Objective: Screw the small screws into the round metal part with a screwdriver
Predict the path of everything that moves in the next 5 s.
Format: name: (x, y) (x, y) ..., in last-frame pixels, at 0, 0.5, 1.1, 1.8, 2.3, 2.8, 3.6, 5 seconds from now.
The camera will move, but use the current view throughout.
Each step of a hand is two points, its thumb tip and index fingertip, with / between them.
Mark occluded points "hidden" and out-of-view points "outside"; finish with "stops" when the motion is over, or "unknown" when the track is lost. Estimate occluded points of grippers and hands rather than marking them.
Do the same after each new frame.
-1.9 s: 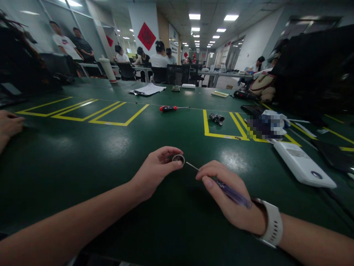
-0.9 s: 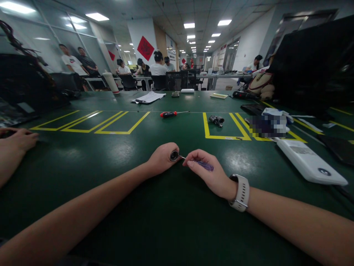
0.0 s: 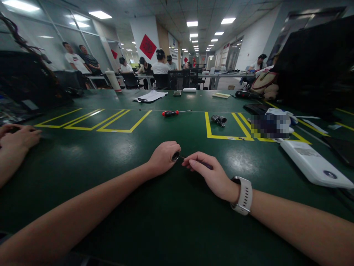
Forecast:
right hand: (191, 161)/(184, 164) (195, 156)/(189, 159) (198, 156)/(194, 162) (199, 157)/(196, 164) (190, 160)/(184, 165) (195, 155)/(189, 161) (198, 154)/(194, 161) (197, 154)/(192, 161)

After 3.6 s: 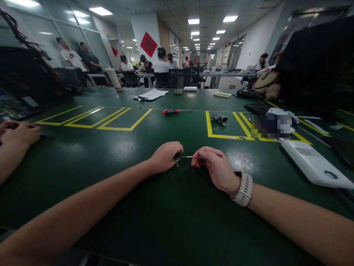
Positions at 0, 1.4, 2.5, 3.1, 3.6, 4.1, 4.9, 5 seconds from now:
round metal part: (177, 156) (177, 157) (165, 140) (158, 134) (178, 150) (189, 163) (197, 173) (199, 174)
purple-handled screwdriver: (198, 157) (197, 158) (191, 161) (203, 204) (234, 175) (237, 181) (253, 207) (255, 209)
small dark screw: hidden hidden hidden hidden (211, 193) (211, 193) (210, 180) (210, 179)
left hand: (179, 156)/(180, 157) (178, 155)/(179, 159) (177, 137)/(168, 139) (173, 132)/(166, 135) (192, 152)/(189, 146) (191, 167)/(193, 153) (201, 178)/(203, 166) (203, 180)/(205, 168)
right hand: (199, 153)/(195, 159) (198, 152)/(193, 159) (183, 164)/(178, 157) (203, 221)/(189, 211) (230, 170)/(221, 174) (230, 169)/(229, 186) (238, 203)/(227, 202) (240, 204)/(229, 203)

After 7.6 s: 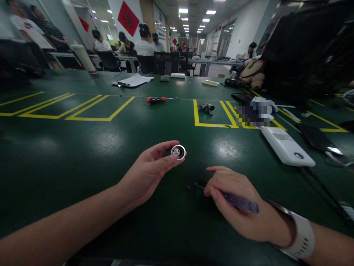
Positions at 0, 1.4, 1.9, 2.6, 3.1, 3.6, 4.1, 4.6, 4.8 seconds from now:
round metal part: (178, 153) (181, 165) (183, 155) (187, 163) (186, 171) (186, 170) (184, 171) (167, 145) (168, 135)
purple-handled screwdriver: (227, 197) (233, 186) (220, 180) (226, 200) (223, 204) (220, 206) (218, 208) (222, 177) (206, 151)
small dark screw: (188, 187) (188, 187) (188, 187) (188, 164) hidden hidden hidden hidden hidden
left hand: (180, 156)/(179, 144) (188, 166)/(185, 154) (185, 159)/(182, 147) (191, 166)/(190, 154) (189, 169)/(193, 161) (188, 169)/(193, 159) (187, 167)/(193, 161) (176, 154)/(176, 135) (175, 143)/(172, 133)
right hand: (212, 191)/(206, 200) (216, 184)/(205, 186) (208, 176)/(202, 188) (213, 200)/(199, 186) (209, 202)/(198, 189) (207, 200)/(197, 189) (205, 201)/(193, 188) (208, 177)/(196, 172) (192, 149)/(184, 152)

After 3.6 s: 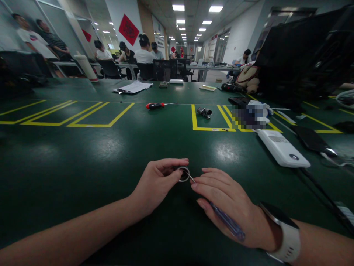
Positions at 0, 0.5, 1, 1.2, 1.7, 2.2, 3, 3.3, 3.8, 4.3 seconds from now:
round metal part: (183, 174) (182, 175) (165, 150) (166, 141) (163, 144) (163, 148) stops
purple-handled screwdriver: (215, 207) (212, 209) (216, 179) (201, 155) (190, 150) (189, 149) (187, 149) (187, 151) (188, 149) (187, 148)
left hand: (185, 173)/(190, 163) (185, 171)/(190, 165) (174, 158)/(174, 140) (173, 147)/(171, 138) (171, 146)/(166, 146) (168, 148)/(166, 150) (168, 145)/(165, 149) stops
right hand: (202, 202)/(193, 191) (200, 203)/(189, 191) (203, 180)/(192, 176) (188, 154)/(181, 156) (181, 147)/(173, 149) (179, 146)/(171, 149) (179, 147)/(170, 148) (177, 149)/(168, 150) (179, 147)/(169, 147) (179, 146)/(170, 148)

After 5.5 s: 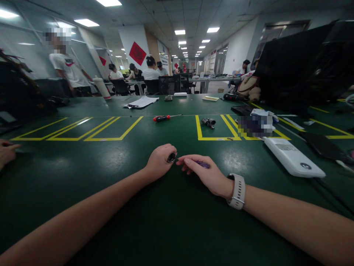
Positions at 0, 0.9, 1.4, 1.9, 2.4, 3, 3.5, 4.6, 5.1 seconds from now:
right hand: (185, 160)/(177, 160) (187, 158)/(180, 159) (189, 156)/(181, 159) (186, 160)/(182, 163) (190, 156)/(186, 159) (191, 157)/(186, 161) (187, 160)/(183, 165) (192, 159)/(188, 165) (190, 161)/(187, 168)

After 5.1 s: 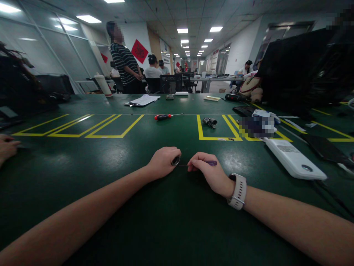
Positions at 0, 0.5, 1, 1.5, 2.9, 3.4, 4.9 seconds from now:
right hand: (192, 160)/(189, 167) (186, 163)/(179, 165) (187, 161)/(184, 168) (189, 157)/(184, 160) (191, 156)/(186, 159) (193, 156)/(189, 161) (188, 158)/(184, 164)

